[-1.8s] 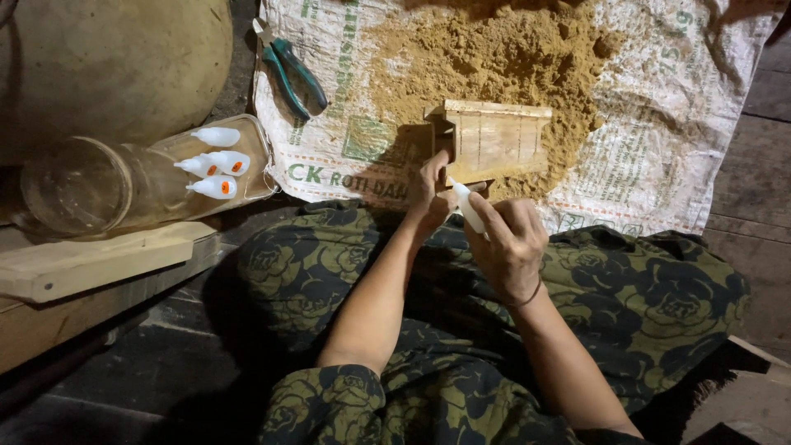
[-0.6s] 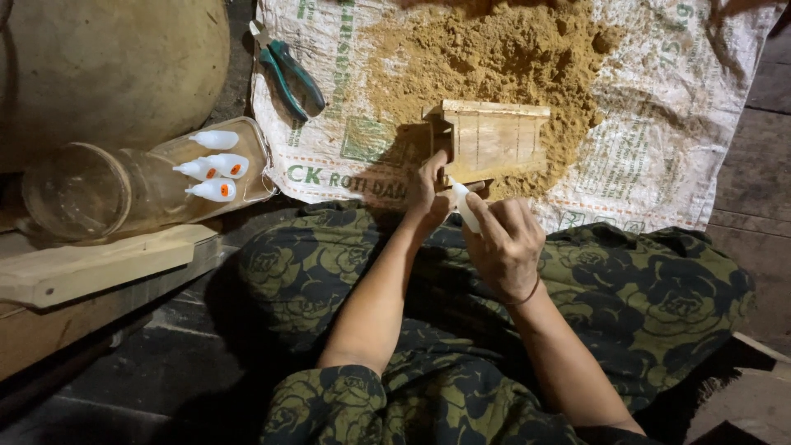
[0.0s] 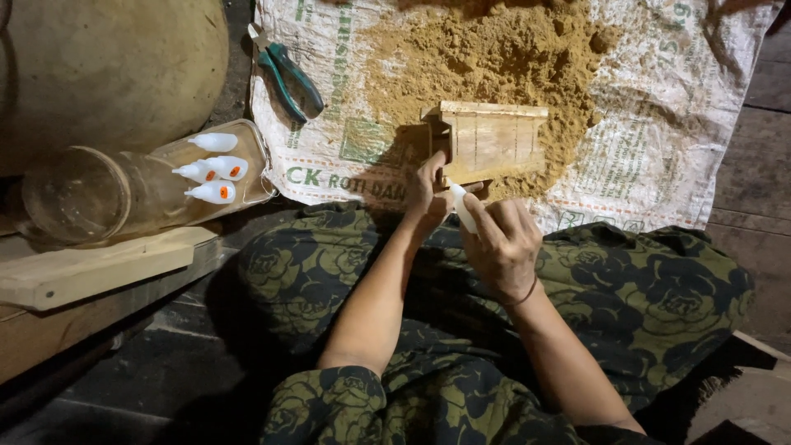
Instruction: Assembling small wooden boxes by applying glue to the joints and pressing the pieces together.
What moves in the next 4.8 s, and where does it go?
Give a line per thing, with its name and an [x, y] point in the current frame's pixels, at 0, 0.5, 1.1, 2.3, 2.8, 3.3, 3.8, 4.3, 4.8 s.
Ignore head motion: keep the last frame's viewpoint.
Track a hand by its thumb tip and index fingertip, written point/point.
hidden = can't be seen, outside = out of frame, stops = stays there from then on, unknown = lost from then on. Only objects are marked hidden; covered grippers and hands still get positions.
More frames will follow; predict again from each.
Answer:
small white glue bottle: [463, 208] [466, 207] [469, 207] [498, 200] [509, 198] [518, 197] [526, 194] [535, 192] [543, 191]
left hand: [449, 183]/[451, 168] [451, 188]/[459, 163] [446, 186]/[452, 170] [470, 183]/[462, 166] [477, 188]/[461, 166] [480, 187]/[463, 165] [481, 188]/[462, 167] [478, 188]/[459, 169] [473, 186]/[456, 166]
right hand: [474, 213]/[466, 202] [477, 214]/[468, 203] [479, 213]/[472, 201] [502, 203]/[501, 195] [513, 201]/[513, 192] [520, 197]/[522, 189] [530, 194]/[531, 186] [539, 190]/[539, 185] [545, 189]/[546, 182]

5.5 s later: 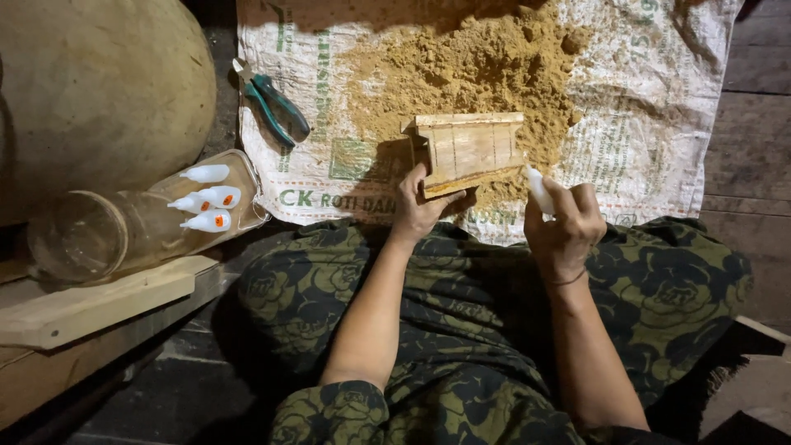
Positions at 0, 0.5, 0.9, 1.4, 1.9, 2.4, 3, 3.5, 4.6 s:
small open-ended wooden box: [467, 155] [448, 140] [441, 154] [459, 171] [462, 166] [456, 168] [433, 122] [438, 127] [441, 149]
small white glue bottle: [540, 192] [590, 164] [588, 168] [600, 170] stops
left hand: [463, 195]/[447, 174] [447, 171]/[397, 159] [407, 154]/[409, 144] [412, 158]/[433, 155] [400, 160]/[421, 162] [433, 186]/[422, 169] [453, 157]/[460, 134] [422, 176]/[441, 145] [436, 198]/[401, 81]
right hand: [542, 190]/[542, 183] [579, 170]/[600, 166] [577, 170]/[596, 165] [500, 189]/[546, 142] [530, 169]/[519, 161] [533, 169]/[511, 160] [508, 166]/[512, 154] [502, 163]/[494, 152] [512, 129]/[507, 124]

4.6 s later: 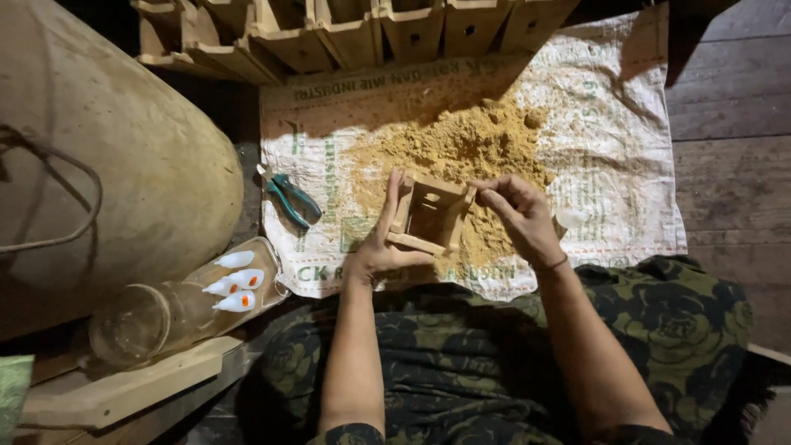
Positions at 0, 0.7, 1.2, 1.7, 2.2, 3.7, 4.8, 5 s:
small open-ended wooden box: [430, 216] [443, 237] [446, 239] [446, 240] [452, 239] [444, 243] [454, 247] [455, 249]
left hand: [432, 258]/[390, 168] [440, 280]/[413, 192] [439, 279]/[413, 192] [429, 267]/[412, 199] [440, 284]/[420, 199] [427, 276]/[406, 204] [473, 269]/[442, 206] [477, 271]/[442, 208]
right hand: [485, 194]/[480, 190] [478, 218]/[482, 211] [487, 205]/[490, 193] [509, 220]/[504, 219] [495, 217]/[496, 211] [493, 219]/[496, 212] [451, 234]/[454, 223] [455, 229]/[457, 225]

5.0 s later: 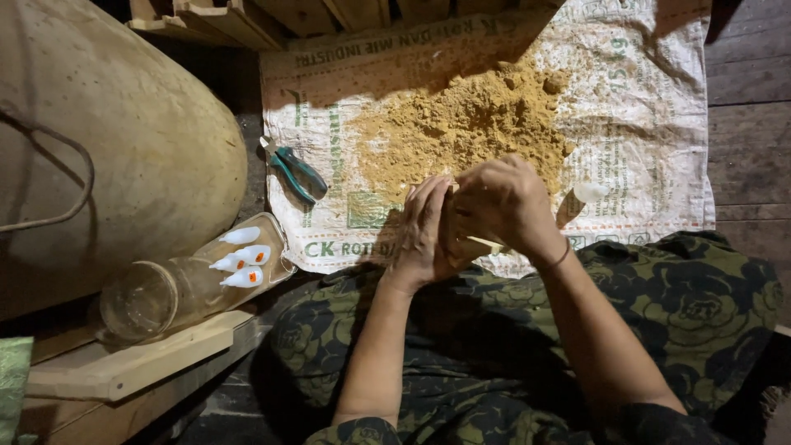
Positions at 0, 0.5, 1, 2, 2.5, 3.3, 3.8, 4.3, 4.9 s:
small open-ended wooden box: [463, 226] [471, 223] [464, 215] [449, 201] [448, 199] [450, 196] stops
left hand: [486, 248]/[450, 182] [464, 245]/[448, 178] [455, 243]/[427, 176] [457, 246]/[405, 166] [455, 243]/[407, 163] [458, 236]/[393, 167] [448, 219]/[407, 164] stops
right hand: [464, 205]/[466, 200] [456, 194]/[461, 183] [521, 155]/[520, 153] [501, 225]/[504, 225] [498, 216]/[494, 209] [524, 206]/[518, 204] [465, 230]/[466, 233] [449, 236]/[438, 235] [468, 235]/[433, 229]

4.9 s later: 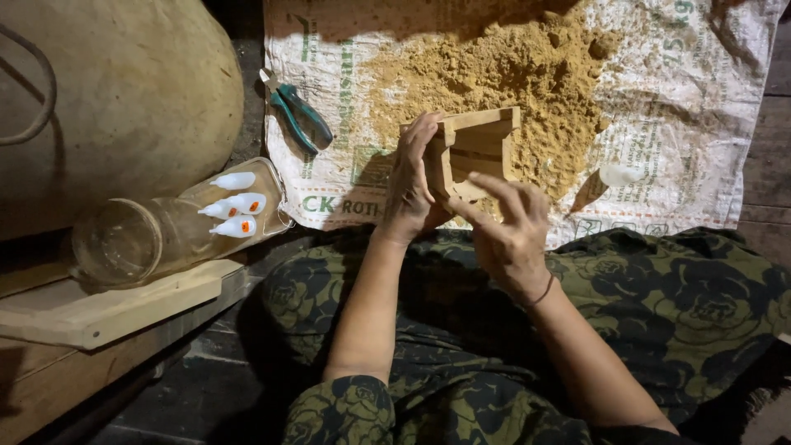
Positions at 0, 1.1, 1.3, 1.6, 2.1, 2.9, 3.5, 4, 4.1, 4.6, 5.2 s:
small open-ended wooden box: [473, 158] [454, 153] [454, 153] [460, 155] [468, 153] [466, 153] [467, 147] [457, 154] [455, 158] [451, 157] [458, 156]
left hand: [471, 192]/[432, 125] [445, 178]/[406, 118] [444, 185]/[408, 120] [457, 186]/[410, 120] [464, 188]/[421, 117] [473, 198]/[427, 116] [462, 200]/[421, 111] [434, 172]/[409, 114] [433, 167]/[408, 119] [402, 156]/[408, 120] [414, 163]/[410, 121]
right hand: [489, 209]/[453, 199] [540, 195]/[535, 189] [541, 193]/[540, 195] [543, 174]/[539, 182] [454, 192]/[449, 197] [466, 193]/[450, 203] [479, 200]/[445, 192] [475, 208]/[442, 195] stops

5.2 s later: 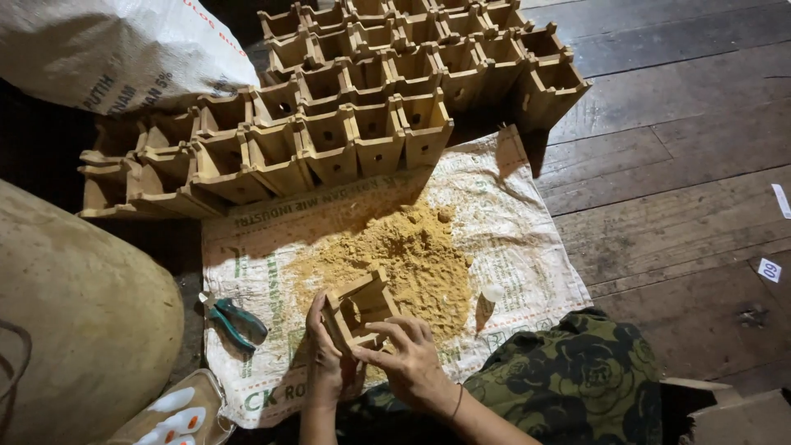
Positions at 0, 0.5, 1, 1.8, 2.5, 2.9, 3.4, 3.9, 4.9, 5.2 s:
left hand: [328, 326]/[321, 297] [356, 331]/[322, 297] [319, 329]/[324, 296] [341, 330]/[323, 296] [335, 327]/[326, 292] [325, 326]/[323, 291] [350, 330]/[318, 298] [349, 330]/[323, 291] [370, 355]/[322, 299] [366, 356]/[320, 301]
right hand: [383, 347]/[353, 348] [384, 348]/[354, 348] [384, 345]/[354, 347] [389, 351]/[355, 349] [369, 344]/[359, 348] [374, 345]/[346, 343] [407, 319]/[404, 321] [429, 306]/[426, 302] [417, 290]/[417, 288] [400, 286]/[399, 284]

